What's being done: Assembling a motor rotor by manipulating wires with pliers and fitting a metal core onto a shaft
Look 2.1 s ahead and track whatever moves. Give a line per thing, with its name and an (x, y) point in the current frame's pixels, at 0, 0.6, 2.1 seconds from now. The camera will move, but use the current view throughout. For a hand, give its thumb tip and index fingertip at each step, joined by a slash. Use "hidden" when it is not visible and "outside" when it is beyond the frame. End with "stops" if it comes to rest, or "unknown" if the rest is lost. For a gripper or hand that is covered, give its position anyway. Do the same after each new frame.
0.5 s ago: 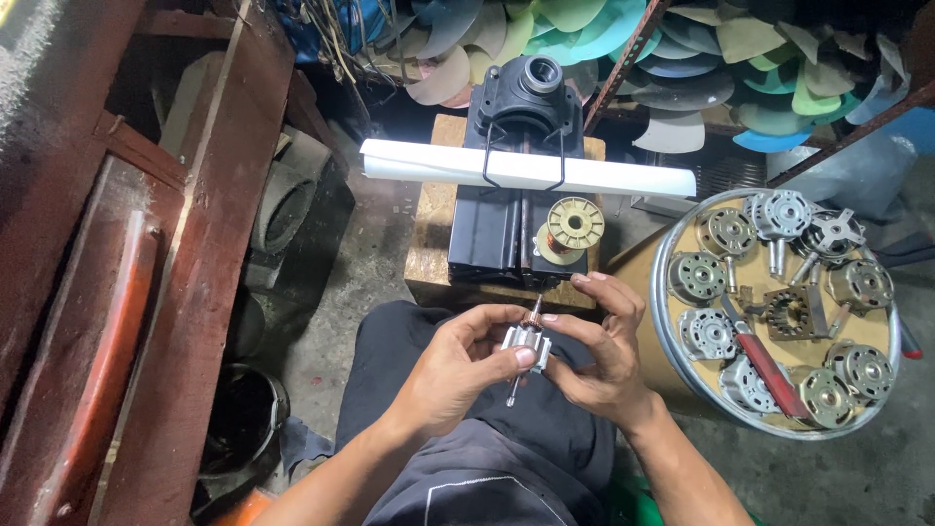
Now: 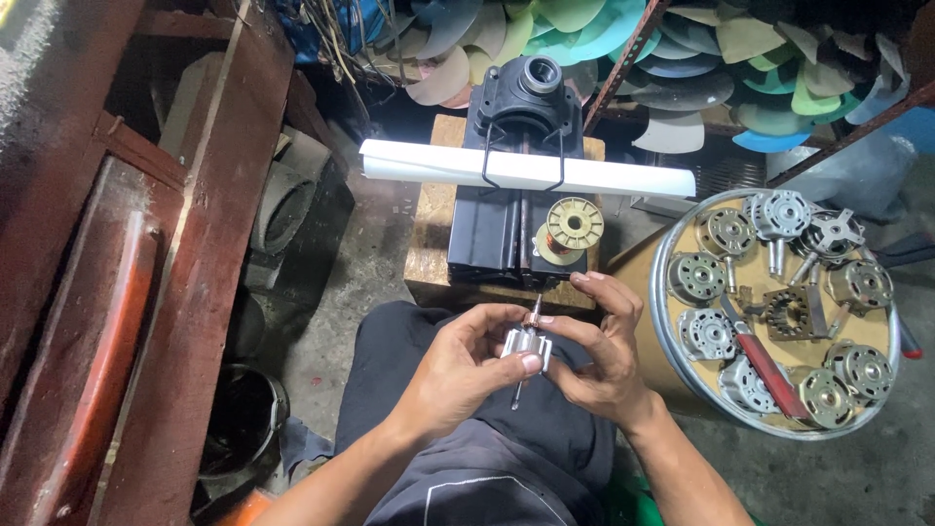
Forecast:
left hand: (536, 363)/(532, 319) (538, 369)/(531, 318) (555, 382)/(535, 322)
right hand: (542, 343)/(546, 321) (544, 345)/(544, 324) (552, 372)/(551, 330)

